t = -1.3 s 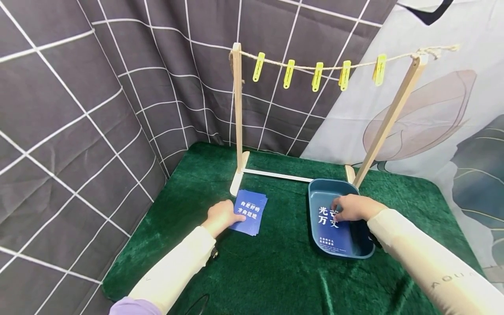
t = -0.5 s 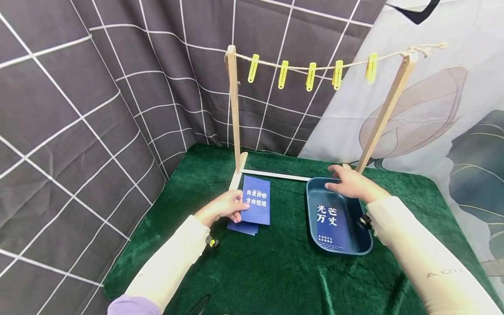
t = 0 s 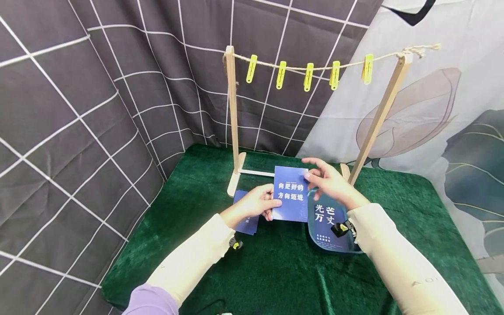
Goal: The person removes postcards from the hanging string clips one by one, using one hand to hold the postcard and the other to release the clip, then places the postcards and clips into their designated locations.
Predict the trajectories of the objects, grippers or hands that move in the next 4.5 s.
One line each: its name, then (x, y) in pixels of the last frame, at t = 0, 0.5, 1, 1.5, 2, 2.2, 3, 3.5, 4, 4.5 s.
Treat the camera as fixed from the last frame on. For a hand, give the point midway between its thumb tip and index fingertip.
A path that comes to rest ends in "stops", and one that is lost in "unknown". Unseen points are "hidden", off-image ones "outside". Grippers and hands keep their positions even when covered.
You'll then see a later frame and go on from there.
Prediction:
blue postcard with two horizontal text lines: (291, 194) (309, 188) (326, 207) (326, 218) (325, 219) stops
blue postcard with three centered text columns: (247, 219) (247, 219) (247, 219) (247, 219) (247, 219) (247, 219) (244, 209) (244, 210) (253, 203) (282, 202)
left hand: (281, 203) (278, 204) (263, 213) (258, 214) (251, 212) (249, 211) (240, 210) (242, 210) (252, 201) (278, 203)
right hand: (308, 168) (323, 170) (341, 191) (340, 199) (338, 202) (337, 201) (337, 177) (336, 183) (331, 177) (300, 176)

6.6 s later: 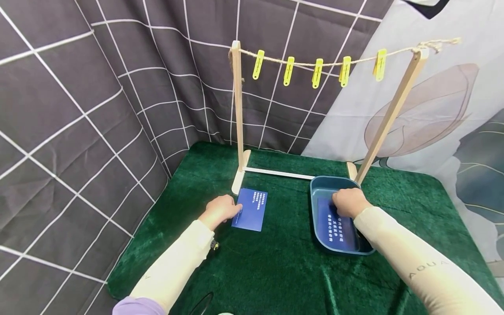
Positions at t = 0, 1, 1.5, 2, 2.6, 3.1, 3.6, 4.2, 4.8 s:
blue postcard with small corner text: (250, 209) (251, 210) (243, 205) (255, 187) (291, 196) (304, 191) (340, 198) (335, 217) (335, 220)
left hand: (239, 211) (245, 213) (242, 208) (257, 187) (290, 198) (282, 203) (242, 203) (238, 210) (239, 211)
right hand: (343, 209) (342, 198) (347, 190) (337, 164) (304, 174) (318, 170) (355, 180) (348, 200) (344, 205)

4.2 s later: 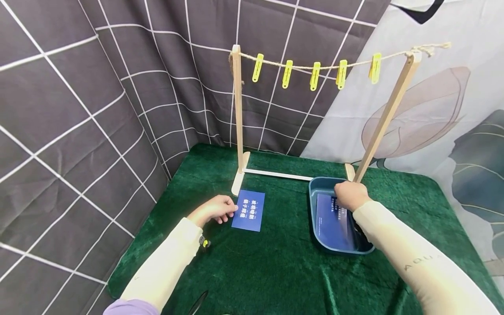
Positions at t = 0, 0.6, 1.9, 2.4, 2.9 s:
blue postcard with two bold text columns: (249, 210) (249, 210) (259, 207) (286, 192) (310, 187)
left hand: (238, 210) (239, 212) (252, 207) (277, 195) (292, 194)
right hand: (346, 200) (342, 205) (354, 176) (323, 172) (323, 170)

